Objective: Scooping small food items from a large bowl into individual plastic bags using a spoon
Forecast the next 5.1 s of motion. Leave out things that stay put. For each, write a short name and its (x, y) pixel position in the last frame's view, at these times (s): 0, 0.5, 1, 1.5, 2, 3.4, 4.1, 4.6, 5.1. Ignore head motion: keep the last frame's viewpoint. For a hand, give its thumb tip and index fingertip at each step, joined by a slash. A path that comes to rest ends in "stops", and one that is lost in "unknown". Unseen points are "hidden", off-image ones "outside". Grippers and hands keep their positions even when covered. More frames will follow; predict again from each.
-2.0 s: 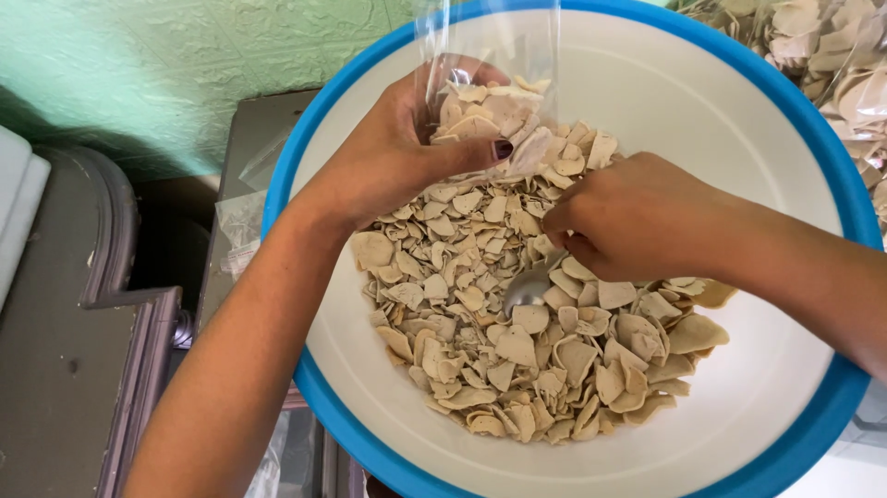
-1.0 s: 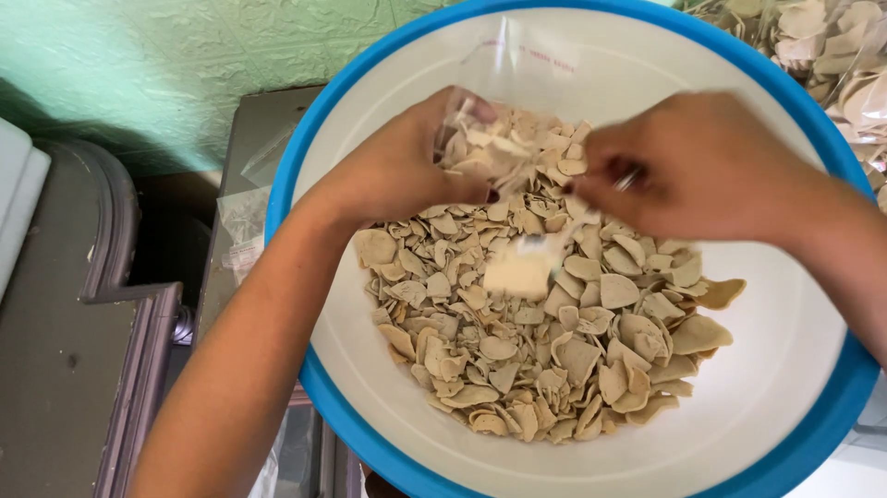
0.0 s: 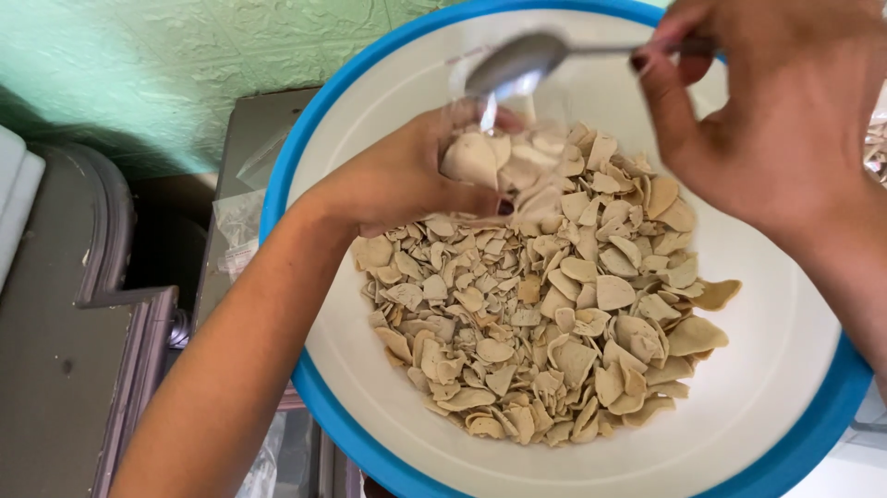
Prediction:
metal spoon: (582, 51) (595, 36) outside outside (851, 122) outside (838, 117) (868, 105) (828, 109)
clear plastic bag of crackers: (506, 145) (509, 119) (622, 34) outside (807, 189) (806, 192) (805, 188) (811, 183) (816, 170)
left hand: (496, 215)/(521, 134) (513, 205)/(530, 97) (488, 154)/(498, 61) (437, 115)/(440, 52) (442, 124)/(445, 70) (438, 127)/(443, 85) (448, 128)/(452, 89) (448, 130)/(451, 91) (459, 130)/(458, 91)
right hand: (662, 47)/(665, 42) (575, 150)/(561, 96) (726, 8)/outside outside (849, 159)/(840, 147) outside (826, 147)/(820, 166) (854, 131)/(845, 137) (819, 146)/(816, 159)

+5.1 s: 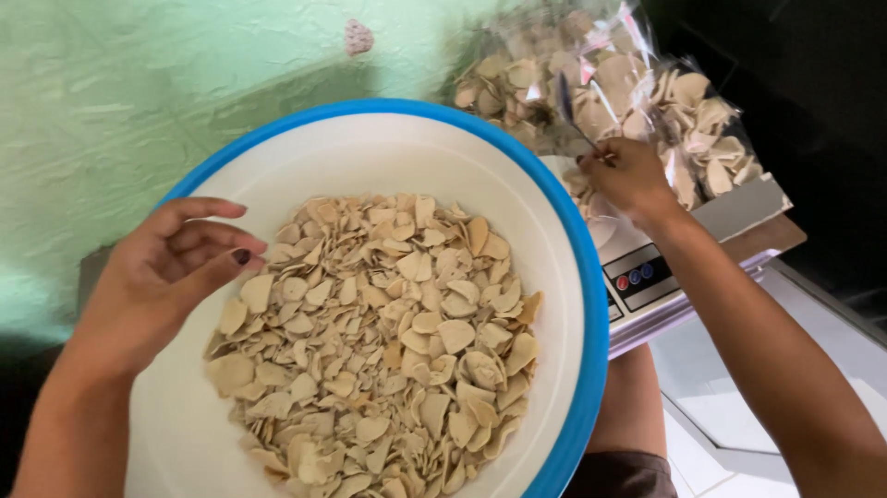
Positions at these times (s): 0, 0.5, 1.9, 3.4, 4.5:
metal spoon: (578, 130) hidden (395, 221) (402, 319) (424, 164)
clear plastic bag of crackers: (589, 177) (546, 87) (216, 230) (221, 229) (264, 236)
left hand: (242, 254)/(237, 219) (233, 255)/(225, 208) (251, 272)/(222, 212) (256, 281)/(230, 207) (283, 303)/(265, 229)
right hand: (585, 158)/(589, 167) (637, 21)/(633, 17) (412, 202)/(428, 199) (416, 299)/(421, 309) (409, 119)/(460, 137)

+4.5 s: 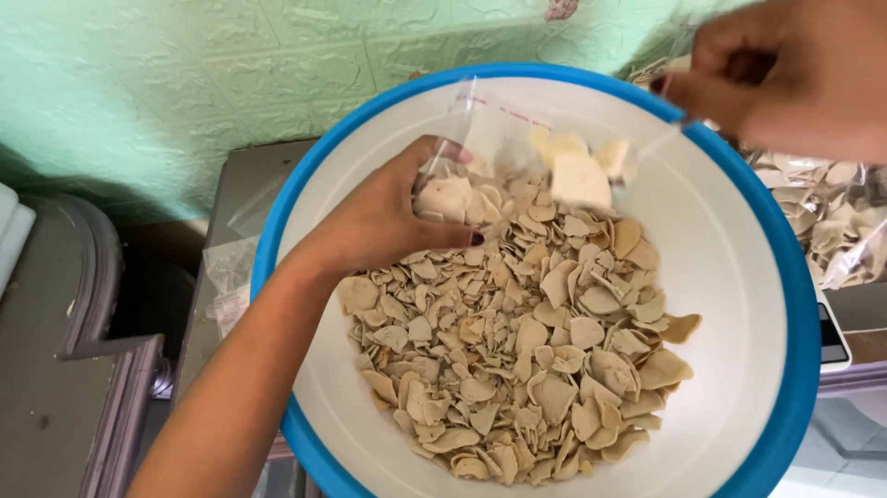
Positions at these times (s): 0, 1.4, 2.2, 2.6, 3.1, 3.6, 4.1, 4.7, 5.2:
metal spoon: (651, 145) (630, 31) (787, 164) (773, 158) outside outside (792, 180) outside outside
clear plastic bag of crackers: (474, 173) (544, 152) (787, 218) (771, 223) (775, 228) (775, 228) (780, 235) (871, 165) (872, 169)
left hand: (472, 242)/(467, 166) (475, 219)/(484, 140) (440, 185)/(445, 145) (438, 191)/(445, 151) (437, 194)/(447, 155) (436, 196)/(445, 156) (433, 199)/(445, 159) (434, 204)/(448, 165) (433, 205)/(444, 166)
right hand: (660, 93)/(709, 126) (595, 110)/(588, 115) (806, 196)/(775, 198) (786, 186)/(781, 169) outside outside (753, 206)/(755, 216) outside outside

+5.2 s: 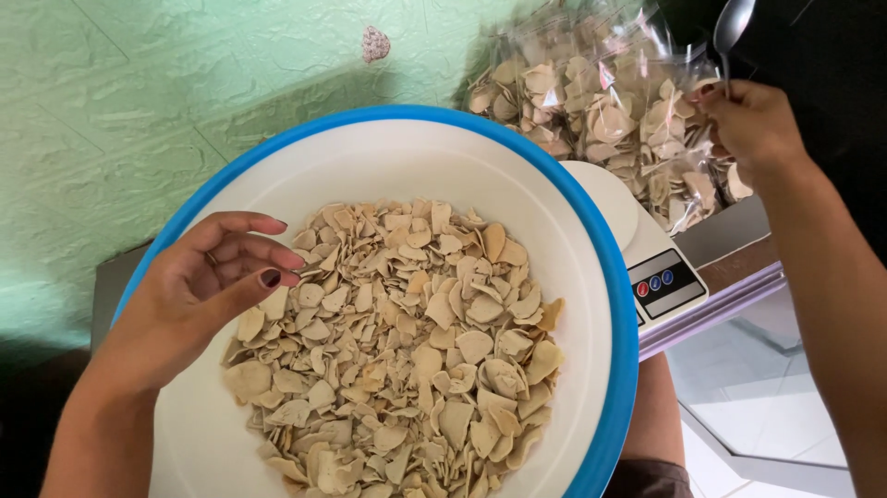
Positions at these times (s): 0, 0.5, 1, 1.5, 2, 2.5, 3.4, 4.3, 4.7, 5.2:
metal spoon: (725, 66) (708, 69) (548, 88) (421, 226) (427, 219) (429, 223) (360, 80) (407, 92) (387, 118) (384, 205)
clear plastic bag with red-printed strip: hidden hidden hidden hidden hidden (33, 408) (314, 210) (340, 224) (333, 233) (315, 249)
left hand: (270, 276)/(276, 233) (273, 277)/(280, 234) (275, 270)/(278, 231) outside (149, 448)/(136, 413) (59, 444)/(40, 449) (315, 215)/(251, 168) (305, 241)/(255, 190) (309, 244)/(254, 185) (295, 252)/(262, 199)
right hand: (709, 97)/(697, 101) (693, 97)/(686, 94) (582, 110)/(564, 111) (449, 221)/(449, 216) (456, 218)/(456, 210) (455, 224)/(456, 214) (354, 151)/(342, 147) (388, 161)/(402, 166) (409, 128)/(424, 129) (413, 196)/(438, 183)

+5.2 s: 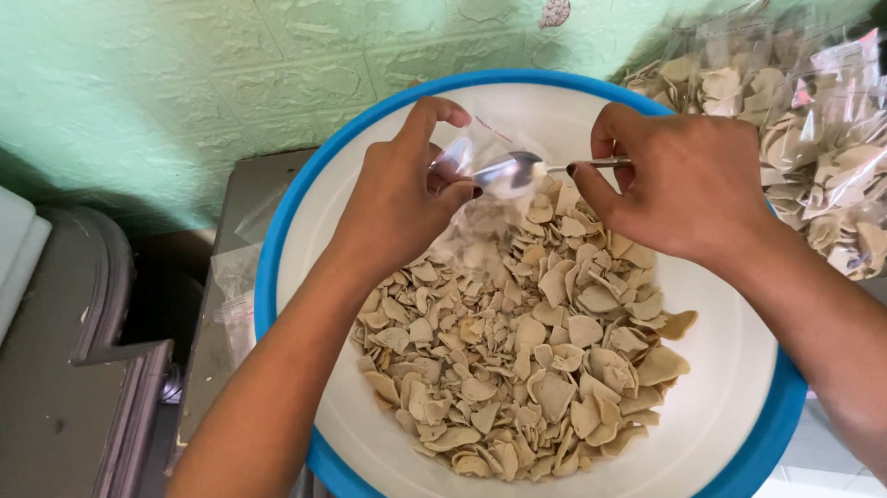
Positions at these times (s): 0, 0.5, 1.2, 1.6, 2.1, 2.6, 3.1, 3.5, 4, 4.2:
metal spoon: (552, 169) (553, 185) (565, 176) (564, 250) (540, 302) (551, 324) (549, 326) (564, 265) (606, 182) (590, 195)
clear plastic bag with red-printed strip: (492, 191) (506, 199) (484, 199) (481, 177) (490, 183) (494, 187) (495, 193) (469, 178) (469, 182) (490, 199)
left hand: (470, 189)/(463, 129) (496, 190)/(494, 176) (457, 173)/(467, 170) (449, 154)/(467, 152) (461, 160)/(479, 156) (465, 166)/(483, 158) (460, 172)/(480, 168) (436, 158)/(453, 154) (429, 169)/(446, 164) (461, 181)/(474, 174)
right hand: (587, 167)/(614, 161) (570, 186)/(594, 177) (586, 178)/(617, 167) (588, 227)/(605, 239) (557, 278)/(567, 286) (567, 318)/(575, 327) (561, 312)/(577, 317) (568, 238)/(626, 249) (639, 148)/(665, 182) (619, 158)/(661, 200)

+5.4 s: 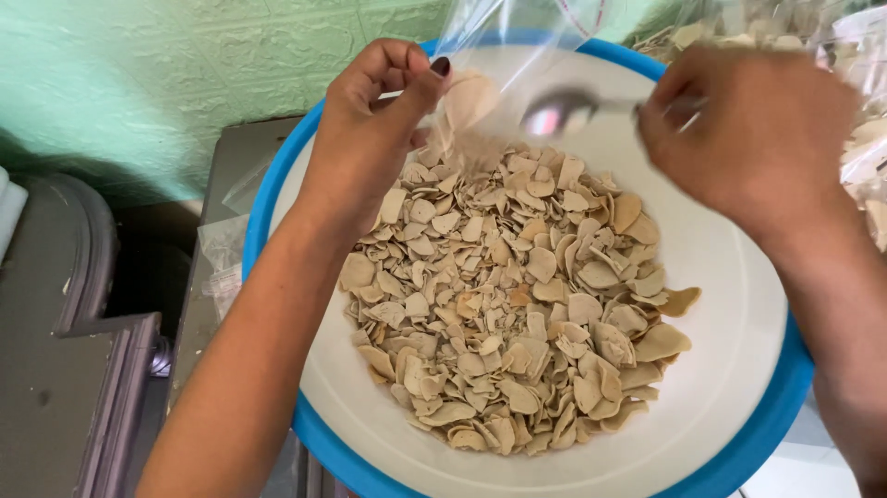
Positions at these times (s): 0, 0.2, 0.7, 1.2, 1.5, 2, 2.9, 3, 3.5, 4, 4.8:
metal spoon: (610, 107) (567, 235) (543, 296) (549, 319) (548, 312) (554, 354) (732, 109) (731, 90) (575, 119) (591, 191) (611, 283)
clear plastic bag with red-printed strip: (496, 76) (497, 77) (509, 89) (515, 97) (515, 101) (516, 105) (521, 140) (518, 147) (524, 154) (506, 112) (499, 114)
left hand: (441, 69)/(426, 88) (445, 65)/(434, 82) (452, 80)/(442, 91) (457, 84)/(447, 98) (460, 85)/(447, 101) (466, 87)/(451, 104) (478, 120)/(468, 121) (478, 127)/(471, 127) (482, 135)/(476, 132) (458, 95)/(441, 90) (454, 88)/(439, 83)
right hand: (653, 99)/(663, 103) (592, 214)/(596, 219) (564, 270)/(580, 277) (574, 294)/(585, 301) (564, 288)/(576, 295) (566, 337)/(575, 335) (748, 62)/(798, 92) (749, 42)/(804, 71) (608, 90)/(628, 103) outside/(819, 4) (639, 260)/(652, 275)

